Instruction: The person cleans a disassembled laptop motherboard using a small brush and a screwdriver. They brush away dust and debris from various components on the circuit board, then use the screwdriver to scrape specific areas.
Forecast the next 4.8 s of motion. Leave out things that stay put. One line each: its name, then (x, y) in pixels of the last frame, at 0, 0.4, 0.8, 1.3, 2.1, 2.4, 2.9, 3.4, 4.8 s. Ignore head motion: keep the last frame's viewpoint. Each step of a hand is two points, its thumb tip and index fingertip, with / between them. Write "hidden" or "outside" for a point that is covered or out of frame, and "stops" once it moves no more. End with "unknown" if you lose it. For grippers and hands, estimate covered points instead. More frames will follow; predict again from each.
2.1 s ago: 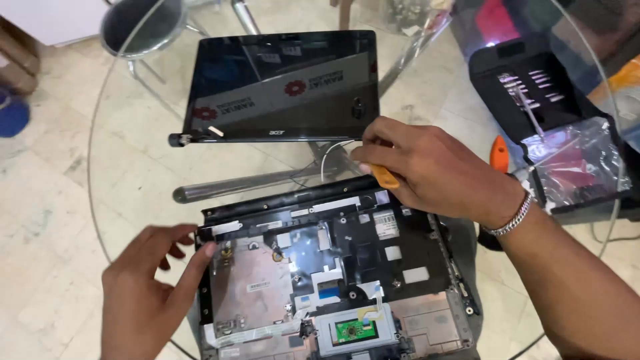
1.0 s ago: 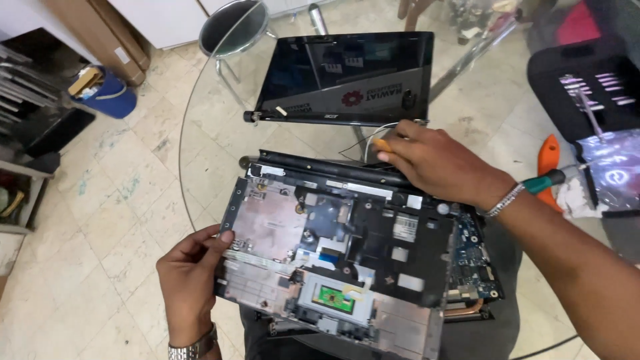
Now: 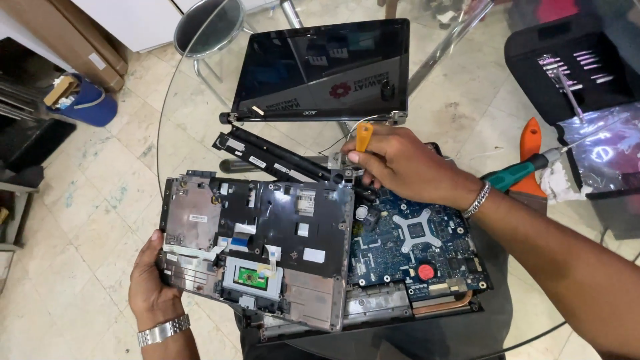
laptop palmrest cover with touchpad: (256, 245) (224, 184) (229, 118) (289, 88) (300, 98) stops
black plastic hinge cover strip: (285, 163) (331, 177) (357, 126) (407, 81) (407, 103) stops
small orange-handled brush: (363, 139) (373, 178) (432, 108) (475, 66) (470, 56) (393, 165) (370, 177) (372, 149) (425, 146)
left hand: (160, 233)/(160, 233) (133, 228)/(136, 223) (138, 180)/(134, 180) (204, 138)/(195, 146) (213, 127)/(211, 126) (338, 205)/(352, 156) (312, 207)/(314, 175) (317, 224)/(339, 212) (323, 257)/(324, 244)
right hand: (353, 160)/(343, 157) (343, 194)/(345, 178) (377, 107)/(388, 104) (429, 51)/(433, 65) (483, 23)/(447, 49) (364, 185)/(348, 167) (357, 198)/(347, 192) (347, 157)/(346, 151) (410, 150)/(405, 147)

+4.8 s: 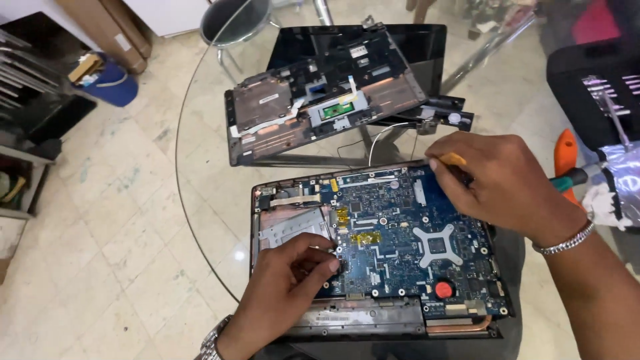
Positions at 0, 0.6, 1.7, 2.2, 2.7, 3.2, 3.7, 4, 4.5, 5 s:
small orange-handled brush: (452, 160) (453, 159) (383, 190) (387, 185) (388, 187) (381, 186) (381, 185) (380, 183) (381, 184) (387, 171)
left hand: (333, 263)/(335, 250) (331, 260)/(331, 249) (302, 199)/(297, 202) (297, 194)/(296, 199) (292, 193)/(287, 198) (306, 187)/(305, 196) (309, 193)/(304, 194) (308, 195)/(306, 194) (284, 210)/(282, 213) (339, 250)/(330, 253)
right hand: (436, 163)/(431, 159) (443, 165)/(438, 157) (388, 206)/(388, 200) (392, 202)/(392, 194) (394, 204)/(397, 199) (390, 203)/(388, 196) (393, 202)/(386, 193) (392, 200)/(385, 191) (396, 200)/(387, 192) (401, 193)/(397, 185)

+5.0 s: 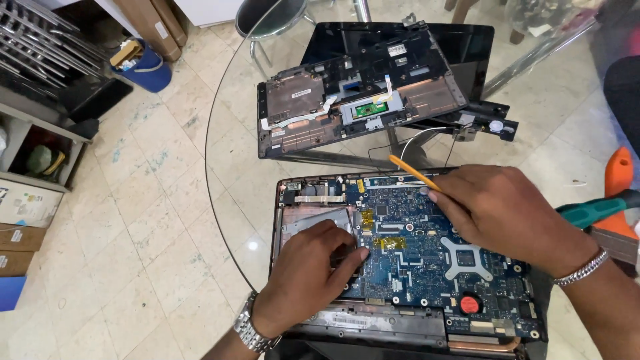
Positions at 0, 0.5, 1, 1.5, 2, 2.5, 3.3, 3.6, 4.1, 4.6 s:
blue laptop motherboard: (425, 245) (424, 247) (425, 245) (430, 241) (436, 237) (392, 234) (255, 171) (366, 95) (402, 144) (407, 148)
small orange-handled brush: (420, 176) (435, 168) (440, 164) (449, 160) (480, 137) (485, 132) (598, 46) outside (469, 145) (408, 217)
perforated metal drive bracket: (320, 225) (313, 235) (306, 242) stops
left hand: (364, 252)/(354, 254) (355, 255)/(345, 264) (386, 245)/(358, 277) (384, 241)/(364, 259) (432, 224)/(419, 208) (359, 208)/(366, 201) (176, 174)/(185, 152) (301, 72)/(311, 58) (335, 142)/(341, 123) (348, 159)/(349, 136)
right hand: (433, 200)/(430, 191) (450, 192)/(446, 181) (454, 187)/(453, 180) (462, 182)/(464, 179) (483, 159)/(490, 171) (489, 154)/(498, 168) (568, 86)/(549, 71) (522, 80)/(536, 65) (431, 127)/(424, 107) (398, 209)/(377, 166)

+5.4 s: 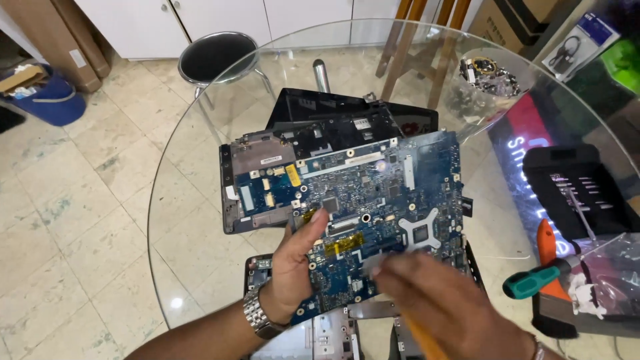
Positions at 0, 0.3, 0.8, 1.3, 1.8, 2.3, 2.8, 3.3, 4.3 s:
blue laptop motherboard: (378, 224) (366, 216) (351, 204) (341, 192) (335, 189) (324, 180) (316, 178) (326, 182) (359, 205)
small orange-handled brush: (412, 322) (418, 313) (469, 259) (443, 285) (437, 286) (460, 246) (441, 276) (457, 247) (464, 258)
left hand: (320, 243)/(322, 221) (304, 238)/(305, 215) (292, 232)/(287, 210) (283, 221)/(276, 199) (276, 224)/(275, 205) (266, 219)/(257, 194) (255, 213)/(249, 193) (264, 214)/(258, 194) (300, 230)/(298, 211)
right hand: outside/(373, 265) (386, 320)/(375, 253) (436, 231)/(433, 209) (406, 273)/(402, 248) (408, 267)/(399, 240) (430, 226)/(424, 216) (419, 251)/(401, 242) (424, 233)/(417, 219) (424, 231)/(417, 225)

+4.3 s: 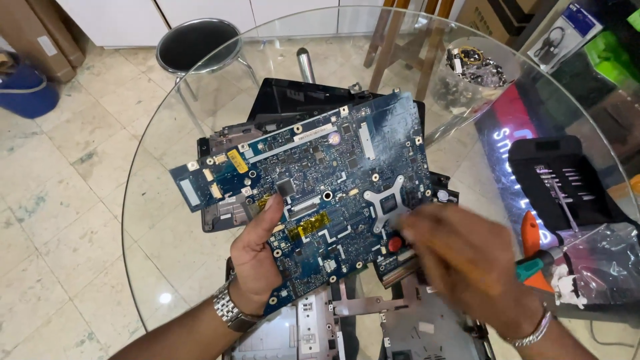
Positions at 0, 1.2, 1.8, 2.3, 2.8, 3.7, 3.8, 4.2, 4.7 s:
blue laptop motherboard: (342, 200) (370, 227) (376, 230) (375, 232) (364, 231) (327, 197) (335, 192) (335, 191) (339, 194)
small orange-handled brush: (448, 255) (403, 321) (402, 322) (350, 350) (343, 340) outside (359, 322) (341, 347) outside
left hand: (281, 227)/(279, 207) (300, 245)/(316, 219) (286, 264)/(326, 217) (327, 241)/(338, 214) (321, 230)/(344, 207) (281, 223)/(271, 197) (287, 221)/(279, 192) (290, 222)/(279, 201) (295, 226)/(286, 202)
right hand: (408, 227)/(400, 221) (364, 278)/(361, 259) (359, 284)/(355, 264) (319, 322)/(299, 295) (313, 291)/(298, 272) (299, 330)/(284, 293) (327, 274)/(316, 252) outside/(270, 351) (285, 342)/(276, 310)

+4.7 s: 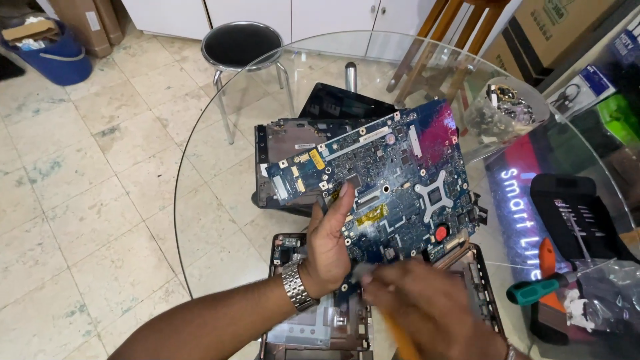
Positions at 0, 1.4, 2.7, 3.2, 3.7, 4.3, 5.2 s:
blue laptop motherboard: (397, 194) (394, 189) (415, 223) (426, 242) (427, 253) (426, 250) (426, 264)
small orange-handled brush: (398, 335) (489, 218) (498, 223) (476, 292) (475, 307) (455, 293) (488, 250)
left hand: (348, 218)/(350, 193) (339, 215)/(344, 190) (366, 238)/(373, 218) (371, 246)/(388, 229) (383, 243)/(394, 208) (379, 213)/(404, 267) (404, 233)/(364, 231)
right hand: (365, 303)/(362, 274) (452, 200)/(454, 201) (464, 199)/(461, 202) (422, 248)/(427, 239) (418, 266)/(420, 247) (417, 267)/(409, 247) (443, 212)/(445, 197)

